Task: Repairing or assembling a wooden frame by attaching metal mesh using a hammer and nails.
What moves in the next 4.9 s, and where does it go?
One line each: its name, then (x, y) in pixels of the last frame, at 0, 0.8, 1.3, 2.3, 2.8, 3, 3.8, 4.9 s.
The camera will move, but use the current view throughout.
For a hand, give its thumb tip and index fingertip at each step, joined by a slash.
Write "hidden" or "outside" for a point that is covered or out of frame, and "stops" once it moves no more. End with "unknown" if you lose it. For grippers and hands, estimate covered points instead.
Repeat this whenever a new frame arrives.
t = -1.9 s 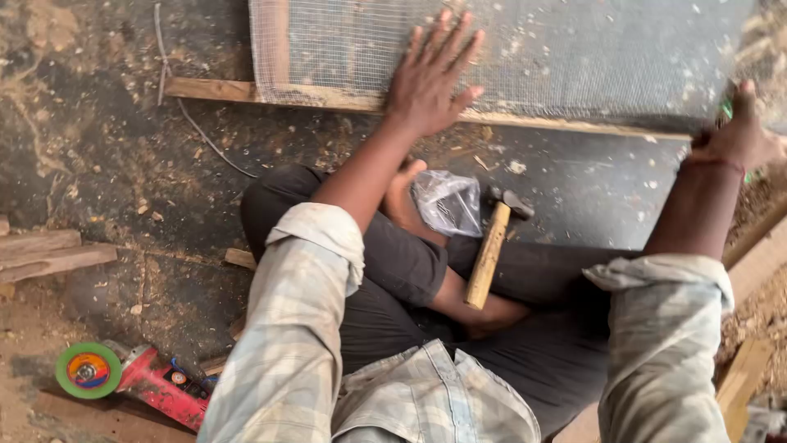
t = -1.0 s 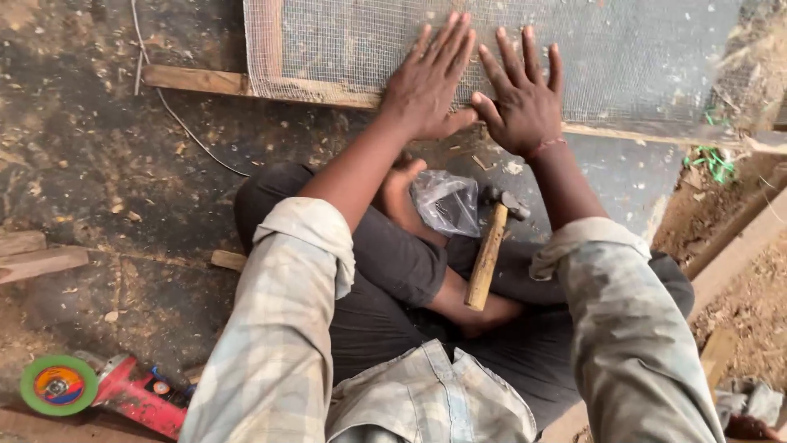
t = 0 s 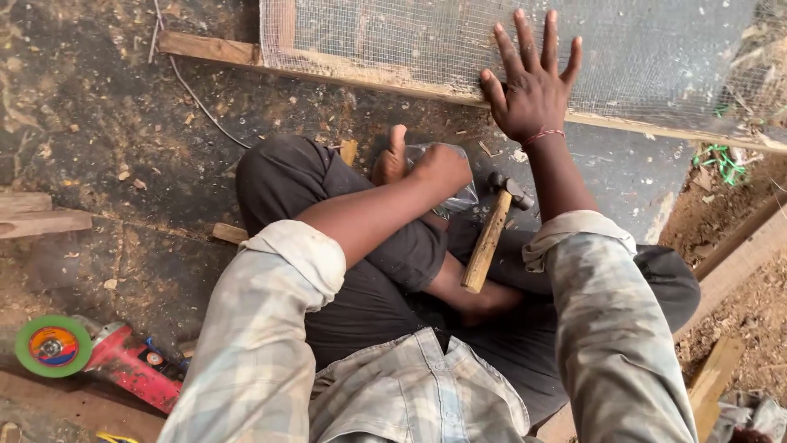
wooden-handled hammer: (493, 223) (493, 223) (493, 223) (493, 223) (493, 223) (493, 223) (493, 223) (509, 216)
small metal nail: hidden hidden hidden hidden (498, 146) (429, 78) (336, 33) (339, 48)
left hand: (452, 176)/(449, 177) (451, 131)/(444, 142) (322, 33)/(322, 28) (460, 193)/(459, 192) (469, 177)/(475, 182) (424, 87)/(428, 81) (335, 33)/(333, 27) (335, 47)/(321, 40)
right hand: (486, 69)/(498, 24) (485, 69)/(503, 24) (489, 66)/(511, 20) (496, 66)/(515, 18) (496, 59)/(515, 12) (498, 59)/(518, 11) (495, 54)/(518, 4) (503, 222)/(540, 170)

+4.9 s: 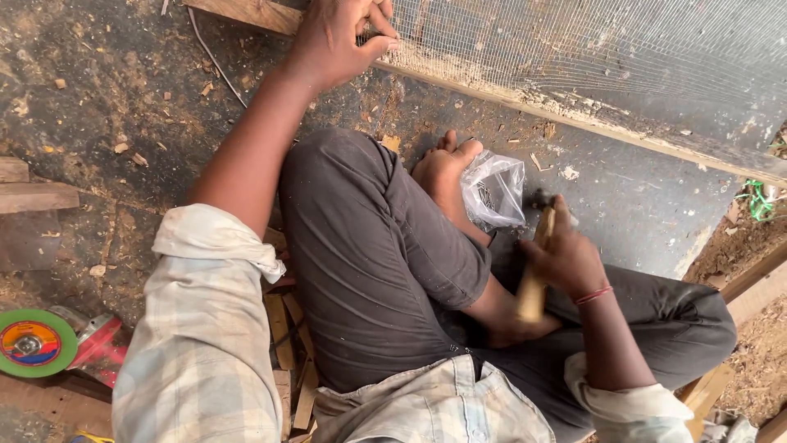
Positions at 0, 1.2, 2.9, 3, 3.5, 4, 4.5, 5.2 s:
wooden-handled hammer: (541, 241) (413, 73) (433, 60) (481, 16) (494, 31) (426, 100) (573, 242) (573, 242)
wooden frame: (498, 94) (498, 94) (498, 94) (498, 94) (498, 94) (498, 94) (498, 94) (523, 117)
metal mesh sheet: (553, 49) (553, 49) (553, 49) (553, 49) (553, 49) (553, 49) (553, 49) (580, 56)
small metal nail: (398, 44) (377, 60) hidden hidden hidden hidden hidden hidden
left hand: (394, 42)/(382, 32) (377, 53)/outside (347, 28)/outside (343, 22)/outside unknown
right hand: (524, 244)/(566, 196) (423, 110)/(429, 50) (446, 123)/(444, 59) (461, 101)/(474, 29) (473, 111)/(489, 42) (439, 154)/(434, 95) (595, 253)/(605, 224) (655, 158)/(682, 152)

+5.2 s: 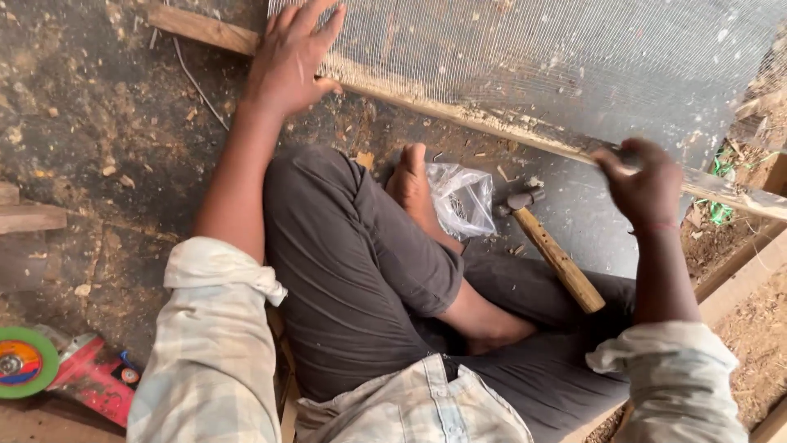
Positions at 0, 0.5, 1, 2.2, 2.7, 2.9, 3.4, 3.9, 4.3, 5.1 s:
wooden-handled hammer: (545, 244) (545, 244) (545, 244) (545, 244) (545, 244) (545, 244) (545, 244) (545, 244) (545, 244) (538, 226)
metal mesh sheet: (523, 59) (516, 51) (515, 58) (527, 43) stops
left hand: (336, 83)/(340, 9) (387, 93)/(392, 0) (454, 119)/(474, 40) (434, 125)/(468, 74) (459, 210)/(456, 206) (462, 206)/(458, 202) (470, 129)/(470, 135) (408, 61)/(415, 57) (408, 67)/(407, 63) (407, 69)/(403, 51)
right hand: (610, 152)/(636, 146) (735, 79)/(699, 109) (655, 139)/(640, 146) (483, 128)/(471, 89) (488, 130)/(475, 91) (488, 131)/(475, 91) (491, 127)/(479, 88) (491, 129)/(480, 89) (491, 129)/(479, 90) (532, 250)/(547, 231)

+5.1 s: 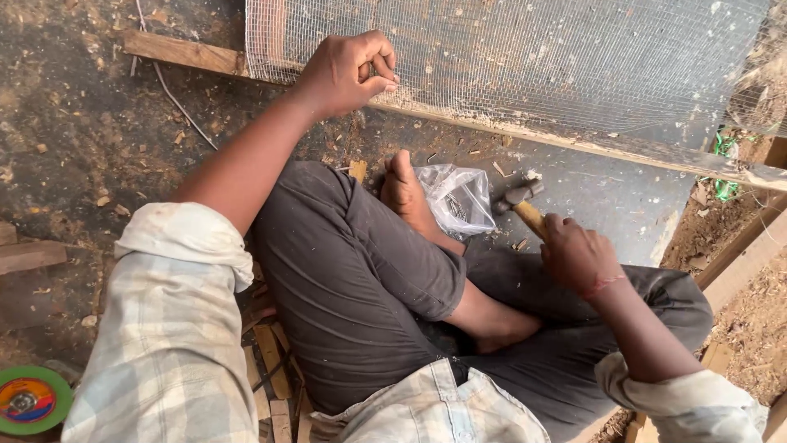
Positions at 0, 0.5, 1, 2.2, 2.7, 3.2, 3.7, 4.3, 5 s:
wooden-handled hammer: (541, 226) (433, 96) (410, 107) (453, 59) (492, 37) (475, 31) (405, 106) (421, 134) (533, 249)
left hand: (390, 83)/(385, 66) (389, 87)/(379, 62) (384, 86)/(375, 61) (386, 115)/(379, 19) (385, 115)/(380, 20) (383, 115)/(379, 15) (378, 113)/(378, 14) (373, 108)/(383, 23) (503, 94)/(504, 19)
right hand: (538, 251)/(552, 230) (448, 153)/(454, 87) (437, 148)/(437, 87) (454, 131)/(470, 62) (467, 123)/(481, 60) (477, 84)/(474, 24) (447, 138)/(425, 100) (445, 172)/(431, 121) (630, 132)/(652, 125)

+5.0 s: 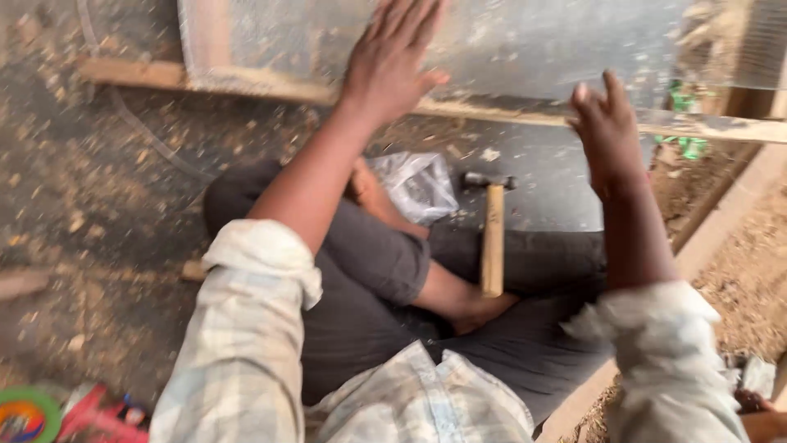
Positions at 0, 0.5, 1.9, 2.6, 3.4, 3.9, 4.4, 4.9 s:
wooden-handled hammer: (493, 224) (493, 224) (493, 224) (493, 224) (493, 224) (493, 224) (493, 224) (496, 206)
metal mesh sheet: (480, 49) (478, 51) (450, 48) stops
left hand: (447, 73)/outside (451, 89)/(436, 5) (439, 134)/(433, 11) (430, 194)/(426, 194) (423, 78)/(425, 81) (425, 82)/(422, 75) (424, 92)/(419, 72) (420, 94)/(412, 72)
right hand: (577, 96)/(602, 86) (695, 71)/(673, 89) (447, 123)/(426, 82) (449, 119)/(427, 82) (445, 119)/(429, 84) (444, 118)/(430, 84) (444, 142)/(461, 67) (489, 223)/(514, 164)

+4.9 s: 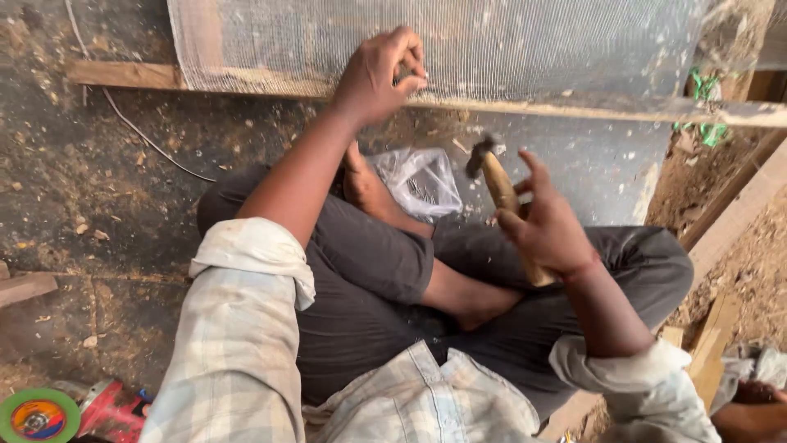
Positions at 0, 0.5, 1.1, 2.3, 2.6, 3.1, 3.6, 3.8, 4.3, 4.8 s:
wooden-handled hammer: (503, 194) (463, 83) (461, 90) (537, 53) (448, 100) (506, 41) (528, 75) (472, 118) (509, 218) (509, 218)
left hand: (423, 77)/(414, 53) (413, 75)/(401, 44) (413, 74)/(400, 35) (415, 112)/(413, 20) (415, 109)/(412, 16) (413, 108)/(415, 16) (408, 113)/(414, 16) (408, 108)/(417, 17) (410, 101)/(418, 18) (395, 119)/(410, 32)
right hand: (496, 211)/(523, 149) (475, 146)/(486, 86) (471, 153)/(479, 99) (502, 148)/(528, 89) (466, 153)/(469, 107) (516, 112)/(500, 57) (507, 143)/(524, 93) (481, 168)/(488, 122) (578, 163)/(606, 136) (612, 133)/(637, 125)

